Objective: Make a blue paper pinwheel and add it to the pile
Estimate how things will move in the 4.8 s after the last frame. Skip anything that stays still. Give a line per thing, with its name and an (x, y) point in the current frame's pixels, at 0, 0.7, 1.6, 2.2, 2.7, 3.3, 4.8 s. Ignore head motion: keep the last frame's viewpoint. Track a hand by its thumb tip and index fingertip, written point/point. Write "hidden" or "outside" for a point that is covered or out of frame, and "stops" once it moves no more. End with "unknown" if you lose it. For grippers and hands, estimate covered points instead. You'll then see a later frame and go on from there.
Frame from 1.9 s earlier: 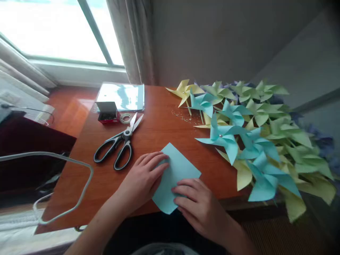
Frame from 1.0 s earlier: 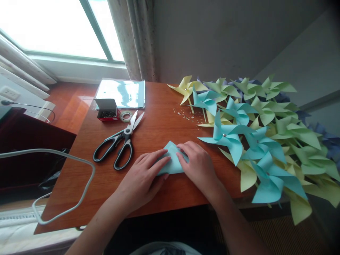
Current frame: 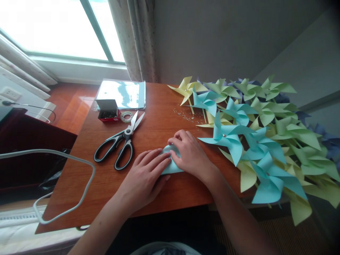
light blue square paper sheet: (172, 161) (176, 163) (172, 168) stops
left hand: (166, 175)/(173, 160) (168, 178)/(174, 161) (171, 156)/(169, 158) stops
right hand: (172, 150)/(169, 146) (176, 148)/(173, 151) (174, 151)/(174, 153) stops

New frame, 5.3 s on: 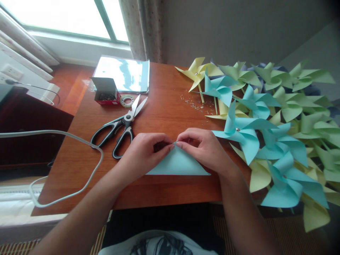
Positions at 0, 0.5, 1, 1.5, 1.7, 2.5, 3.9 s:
light blue square paper sheet: (176, 162) (174, 153) (173, 152) (172, 153) (172, 153) (173, 153) (178, 154)
left hand: (174, 146)/(172, 150) (182, 184)/(191, 165) (183, 183)/(187, 164) (182, 182)/(187, 164) (182, 183)/(186, 164) (196, 215)/(187, 168) (187, 208)/(189, 168)
right hand: (178, 144)/(176, 146) (179, 138)/(177, 141) (179, 137)/(177, 140) (179, 137)/(178, 139) (178, 139)/(178, 141) (178, 139)/(177, 142) (208, 186)/(195, 169)

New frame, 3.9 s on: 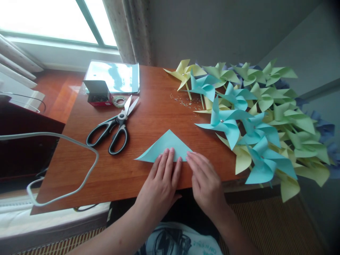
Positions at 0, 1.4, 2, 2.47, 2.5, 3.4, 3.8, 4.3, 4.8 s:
light blue square paper sheet: (170, 147) (170, 148) (171, 147) (176, 150) (176, 150) (172, 162) stops
left hand: (182, 195)/(181, 159) (175, 195)/(168, 163) (176, 193)/(169, 161) (167, 183)/(164, 154) (167, 183)/(162, 152) (156, 168)/(160, 166) (149, 168)/(153, 161) (161, 185)/(174, 166) (160, 178)/(169, 163)
right hand: (197, 172)/(185, 156) (188, 170)/(183, 159) (190, 154)/(188, 146) (199, 162)/(196, 163) (199, 164)/(197, 165) (192, 168)/(186, 161) (188, 170)/(170, 163) (183, 172)/(169, 165) (175, 192)/(171, 164)

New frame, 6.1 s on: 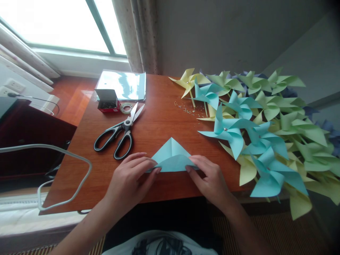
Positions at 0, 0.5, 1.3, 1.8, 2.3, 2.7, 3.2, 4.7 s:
light blue square paper sheet: (172, 159) (171, 160) (171, 156) (171, 153) (173, 157) (175, 168) stops
left hand: (157, 169)/(157, 171) (156, 169)/(154, 171) (182, 194)/(182, 169) (184, 191)/(184, 167) (179, 187)/(183, 169) (172, 154)/(171, 157) stops
right hand: (188, 167)/(184, 165) (191, 166)/(187, 162) (190, 164)/(186, 156) (175, 146)/(177, 142) (175, 145)/(174, 147) (175, 152)/(175, 154) (174, 150)/(175, 152) (175, 149)/(174, 151)

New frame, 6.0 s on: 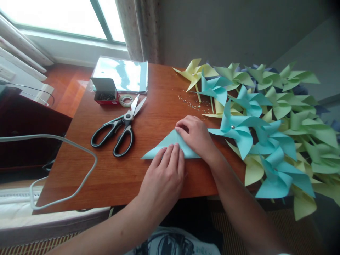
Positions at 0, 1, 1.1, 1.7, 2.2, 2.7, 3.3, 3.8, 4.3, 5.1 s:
light blue square paper sheet: (173, 144) (172, 144) (173, 146) (173, 147) (174, 146) (176, 146) (177, 146) (176, 148) stops
left hand: (183, 168)/(182, 150) (183, 172)/(183, 151) (183, 175)/(185, 155) (201, 206)/(190, 159) (198, 200)/(190, 160) (194, 195)/(191, 160) (197, 196)/(190, 161) (173, 203)/(158, 161) (158, 201)/(140, 160) unknown
right hand: (177, 127)/(176, 131) (176, 134)/(176, 135) (176, 134)/(176, 135) (176, 133)/(176, 135) (184, 139)/(180, 137) (206, 156)/(197, 146) (198, 177)/(191, 162) (198, 177)/(191, 162) (199, 174)/(192, 162) (199, 153)/(196, 152)

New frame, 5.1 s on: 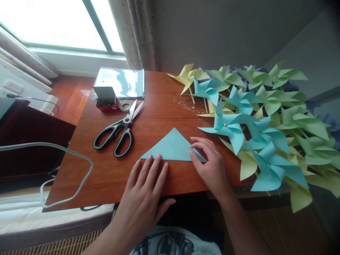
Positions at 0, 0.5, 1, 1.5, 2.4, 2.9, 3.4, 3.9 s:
light blue square paper sheet: (174, 147) (175, 148) (183, 151) (193, 155) (189, 163) (175, 172) (183, 167) (186, 167)
right hand: (193, 151)/(190, 149) (194, 151)/(194, 152) (205, 152)/(199, 142) (203, 149)/(203, 145) (199, 151)/(198, 145) (191, 179)/(177, 179) (199, 165)/(193, 155) (192, 168)/(189, 164)

